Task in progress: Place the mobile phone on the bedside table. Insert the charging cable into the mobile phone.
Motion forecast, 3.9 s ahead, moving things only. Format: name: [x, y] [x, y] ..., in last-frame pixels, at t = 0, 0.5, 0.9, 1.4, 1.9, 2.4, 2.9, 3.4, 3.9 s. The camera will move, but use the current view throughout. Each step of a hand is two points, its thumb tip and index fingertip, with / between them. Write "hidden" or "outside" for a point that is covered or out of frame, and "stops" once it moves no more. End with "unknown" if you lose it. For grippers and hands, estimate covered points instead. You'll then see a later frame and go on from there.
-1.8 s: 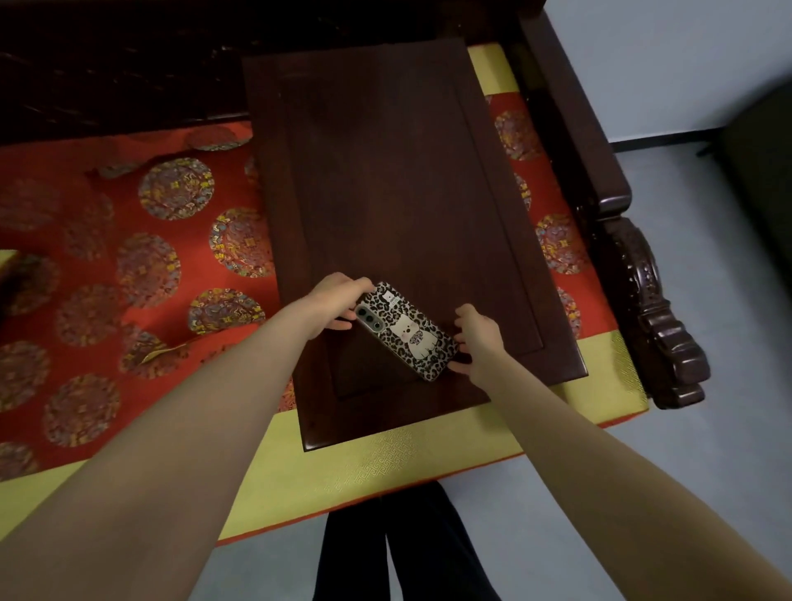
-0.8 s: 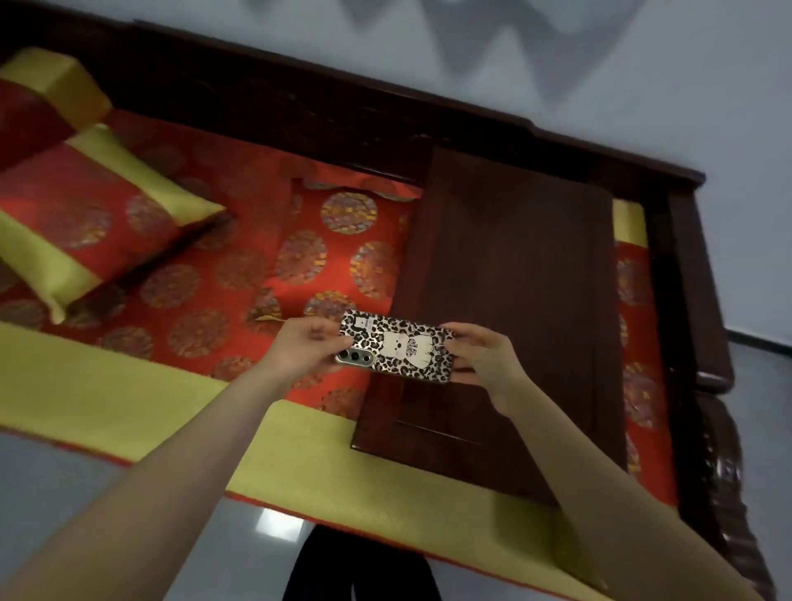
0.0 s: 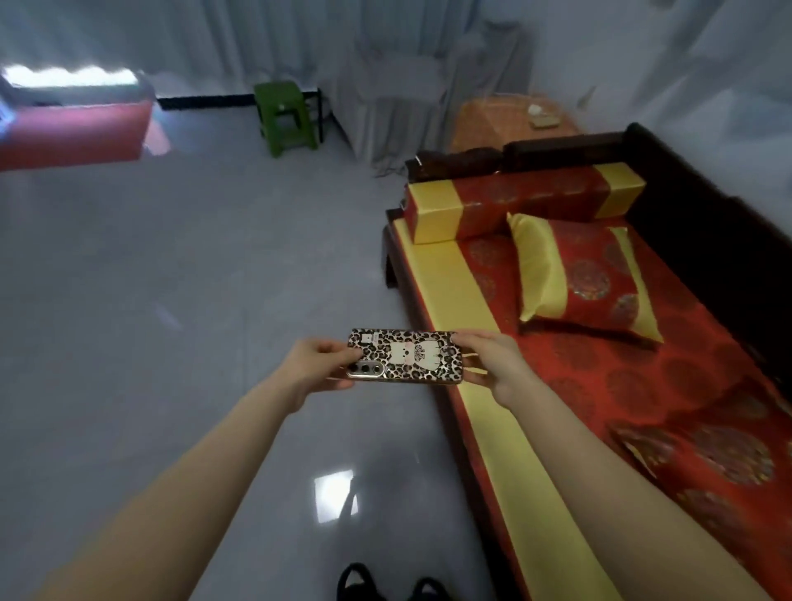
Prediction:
phone in leopard-print case: [405, 356] [303, 207] [269, 119] [292, 71] [346, 48] [409, 35] [481, 41] [522, 57] [533, 75]
left hand: [361, 354]/[359, 358] [265, 203]/[263, 209] [235, 109]/[234, 116] [268, 64]/[268, 69] [329, 35]/[330, 42] [400, 23]/[402, 31] [474, 31]/[476, 40] [516, 47]/[517, 53] [529, 69]/[533, 72]
right hand: [449, 342]/[449, 338] [336, 193]/[336, 188] [297, 108]/[295, 104] [315, 64]/[314, 61] [366, 46]/[365, 42] [425, 37]/[425, 32] [495, 41]/[496, 39] [536, 57]/[536, 55] [547, 75]/[547, 74]

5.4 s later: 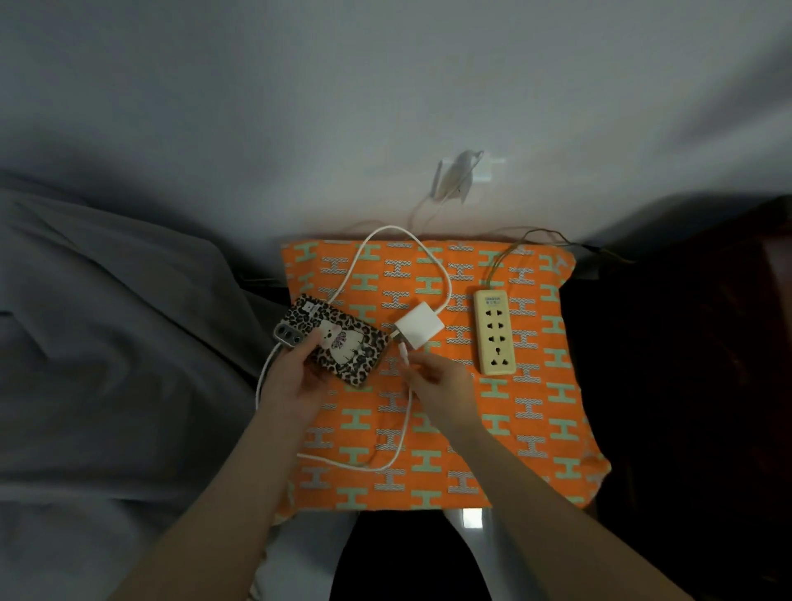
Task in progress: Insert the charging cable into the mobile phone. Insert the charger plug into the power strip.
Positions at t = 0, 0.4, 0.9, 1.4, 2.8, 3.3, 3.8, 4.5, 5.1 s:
phone in leopard-print case: [332, 340] [346, 335] [349, 341] [358, 348] [365, 388] stops
white charging cable: [266, 366] [321, 449] [328, 452] [301, 371] [315, 339] [346, 307] [404, 312] [361, 335] [362, 345]
white charger plug: [420, 325] [420, 325] [420, 325] [420, 325] hidden [438, 332] [525, 331] [519, 332] [523, 339]
left hand: [324, 333]/[326, 324] [335, 328]/[339, 321] [340, 338]/[338, 324] [350, 345]/[341, 326] [372, 372]/[343, 342] [348, 332]/[326, 312] [409, 327]/[405, 327] [493, 379]/[470, 307] [504, 377]/[474, 303]
right hand: [404, 362]/[394, 362] [417, 362]/[400, 386] [425, 372]/[422, 397] [435, 378]/[425, 395] unknown

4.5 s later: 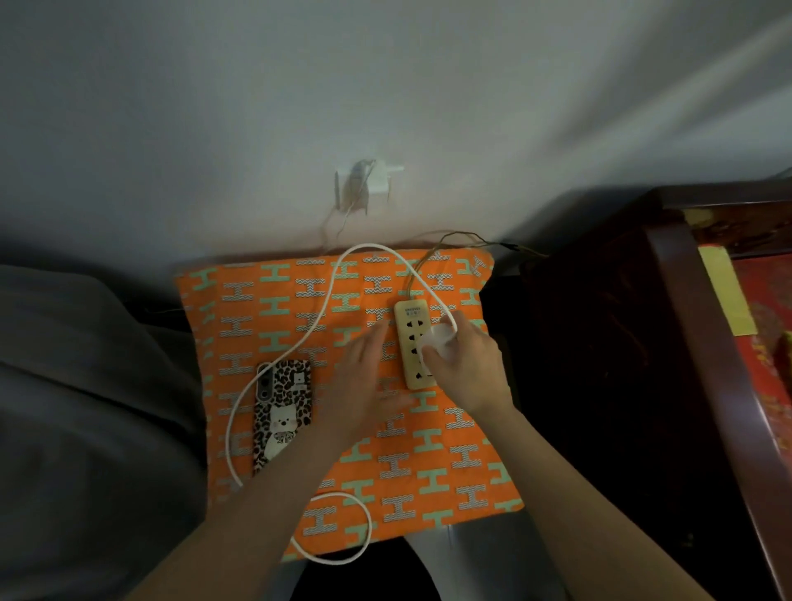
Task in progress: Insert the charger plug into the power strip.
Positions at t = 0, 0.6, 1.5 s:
left hand: [414, 395]/[385, 321] [428, 389]/[392, 315] [422, 377]/[393, 315]
right hand: [427, 340]/[440, 321] [441, 343]/[448, 331] [409, 350]/[418, 343]

